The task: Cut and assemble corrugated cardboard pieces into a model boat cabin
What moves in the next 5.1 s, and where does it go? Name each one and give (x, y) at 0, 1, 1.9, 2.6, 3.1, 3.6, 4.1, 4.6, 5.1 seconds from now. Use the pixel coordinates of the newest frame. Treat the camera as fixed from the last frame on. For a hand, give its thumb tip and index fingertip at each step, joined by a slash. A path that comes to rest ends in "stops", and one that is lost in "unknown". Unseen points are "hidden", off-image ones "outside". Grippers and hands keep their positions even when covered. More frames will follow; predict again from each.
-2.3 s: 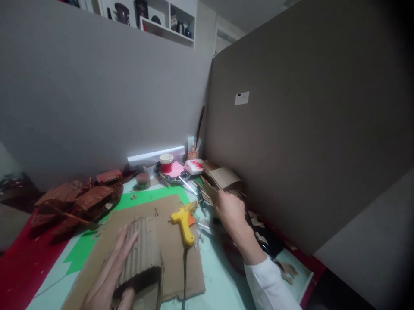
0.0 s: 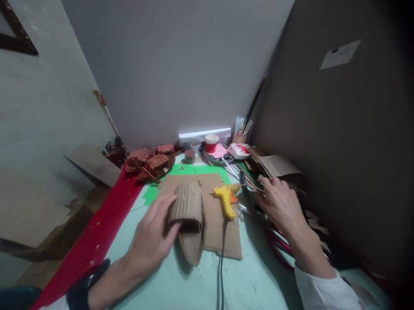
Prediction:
large corrugated cardboard sheet: (279, 165) (195, 222) (210, 213) (186, 196) (194, 205) (191, 183) (202, 183) (205, 190) (209, 195)
red-handled scissors: (275, 237) (275, 237) (275, 237) (275, 237) (270, 234) (298, 230) (282, 256) (289, 260) (300, 263)
cardboard model boat with arched roof: (188, 215) hidden hidden (203, 268) stops
left hand: (175, 219)/(179, 198) (195, 190)/(193, 181) (210, 225)/(222, 201) (200, 198)/(198, 189) (200, 206)/(188, 178) (208, 184)/(201, 163) (220, 185)/(210, 156) (226, 189)/(214, 162) (231, 192)/(218, 166)
right hand: (258, 189)/(256, 187) (218, 218)/(213, 183) (241, 187)/(241, 188) (226, 214)/(216, 221) (284, 240)/(275, 233) (308, 247)/(303, 230) (288, 298)/(262, 234) (288, 296)/(261, 232) (292, 280)/(284, 260)

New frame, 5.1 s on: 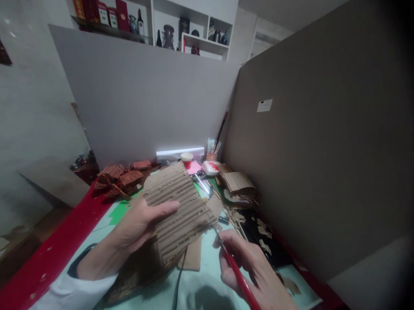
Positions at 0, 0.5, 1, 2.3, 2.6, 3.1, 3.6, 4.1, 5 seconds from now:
large corrugated cardboard sheet: (177, 209) (178, 212) (184, 220) (196, 236) (196, 238) (199, 244) (193, 233) (194, 238) (194, 244)
red-handled scissors: (228, 257) (230, 257) (236, 264) (241, 272) (243, 277) (246, 278) (240, 276) (240, 278) (235, 271)
left hand: (182, 203)/(178, 182) (185, 209)/(183, 188) (196, 221)/(192, 193) (197, 221)/(191, 198) (196, 225)/(188, 203) (201, 231)/(197, 211) (195, 216)/(188, 196) (199, 225)/(188, 199) (195, 217)/(191, 201)
right hand: (218, 271)/(219, 257) (221, 255)/(220, 262) (217, 266)/(229, 271) (216, 289)/(237, 281) (219, 276)/(240, 292) (221, 279)/(228, 288) (212, 294)/(220, 273) (213, 283)/(224, 283) (209, 287)/(222, 273)

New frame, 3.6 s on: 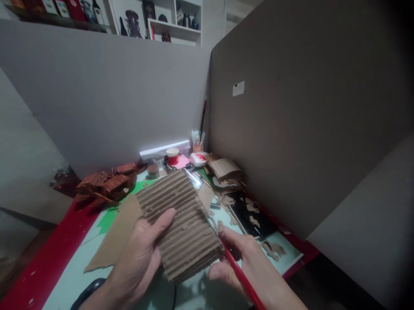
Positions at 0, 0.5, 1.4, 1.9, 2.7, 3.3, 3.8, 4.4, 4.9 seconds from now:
large corrugated cardboard sheet: (180, 224) (181, 228) (182, 234) (190, 243) (196, 254) (202, 255) (208, 258) (204, 284) (184, 276)
red-handled scissors: (226, 251) (227, 254) (222, 249) (229, 254) (232, 260) (235, 249) (236, 246) (260, 227) (241, 217)
left hand: (178, 207)/(172, 190) (183, 215)/(173, 193) (178, 208)/(176, 194) (189, 222)/(182, 200) (197, 230)/(191, 206) (201, 231)/(198, 209) (205, 227)/(211, 217) (211, 248)/(220, 227) (167, 285)/(178, 250)
right hand: (200, 274)/(210, 254) (202, 264)/(214, 261) (198, 268)/(212, 253) (204, 279)/(199, 238) (209, 262)/(212, 262) (208, 249)/(212, 242) (215, 234)/(217, 252) (244, 208)/(241, 224) (217, 227)/(222, 218)

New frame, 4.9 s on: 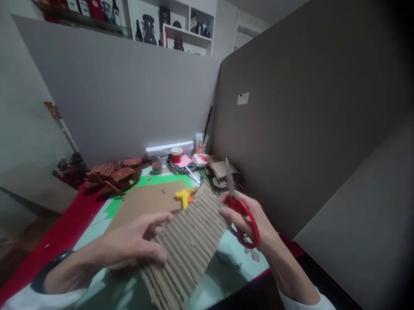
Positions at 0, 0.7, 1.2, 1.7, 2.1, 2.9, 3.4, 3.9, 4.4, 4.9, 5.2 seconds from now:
large corrugated cardboard sheet: (188, 247) (143, 184) (158, 173) (165, 178) (165, 179) (175, 185) (181, 188) (196, 187) (189, 190) (193, 195) (196, 198)
red-handled scissors: (237, 207) (201, 193) (201, 197) (203, 198) (204, 200) (208, 199) (215, 199) (234, 194) (229, 207) (223, 225) (224, 228)
left hand: (173, 252)/(183, 228) (173, 183)/(173, 182) (184, 171)/(182, 170) (190, 182)/(191, 179) (193, 183)/(193, 180) unknown
right hand: (216, 212)/(221, 208) (182, 189)/(187, 186) (187, 202)/(186, 193) (192, 196)/(188, 192) (193, 198)/(193, 203) (195, 194)/(197, 207) (205, 185)/(208, 201) (221, 188)/(220, 189) (216, 208)/(219, 200) (210, 233)/(204, 214) (208, 231)/(205, 215)

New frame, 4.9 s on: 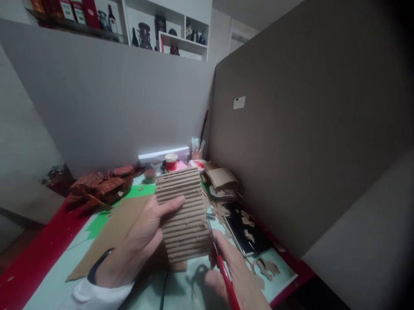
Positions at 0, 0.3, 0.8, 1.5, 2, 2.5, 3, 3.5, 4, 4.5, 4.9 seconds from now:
large corrugated cardboard sheet: (183, 215) (186, 220) (190, 223) (191, 222) (189, 226) (194, 228) (194, 238) (194, 235) (196, 241) (200, 254) (202, 260)
red-handled scissors: (218, 257) (220, 260) (222, 253) (227, 249) (224, 249) (229, 253) (230, 255) (228, 254) (232, 253) (236, 263) (234, 264)
left hand: (186, 198)/(182, 179) (191, 202)/(190, 189) (193, 204)/(190, 189) (197, 209)/(194, 195) (193, 203)/(193, 195) (197, 208)/(194, 197) (195, 211)/(192, 207) (194, 205)/(195, 205) (197, 209)/(195, 207) (201, 216)/(199, 212) (205, 218)/(205, 214)
right hand: (202, 272)/(196, 238) (199, 265)/(197, 240) (206, 250)/(208, 252) (207, 246)/(213, 253) (202, 258)/(211, 252) (210, 266)/(216, 251) (212, 250)/(212, 262) (206, 268)/(206, 242) (214, 270)/(213, 255) (222, 280)/(212, 260) (217, 256)/(216, 273)

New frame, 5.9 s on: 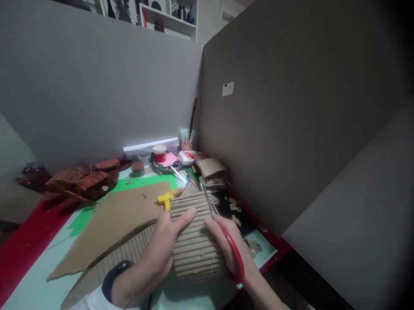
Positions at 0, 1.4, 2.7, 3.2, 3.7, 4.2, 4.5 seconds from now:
large corrugated cardboard sheet: (196, 237) (176, 251) (135, 279) (143, 271) (149, 276) (147, 296) (143, 301)
red-handled scissors: (220, 228) (238, 235) (208, 284) (208, 279) (206, 270) (202, 275) (199, 281)
left hand: (196, 206)/(197, 201) (187, 220)/(191, 215) (149, 236)/(166, 228) (154, 235)/(162, 237) (163, 241)/(169, 241) (168, 255)/(162, 262) (166, 258)/(176, 255)
right hand: (204, 216)/(202, 231) (218, 231)/(224, 235) outside/(186, 274) (185, 286)/(217, 304) (183, 292)/(212, 286) (176, 304)/(191, 268) (170, 294)/(200, 299)

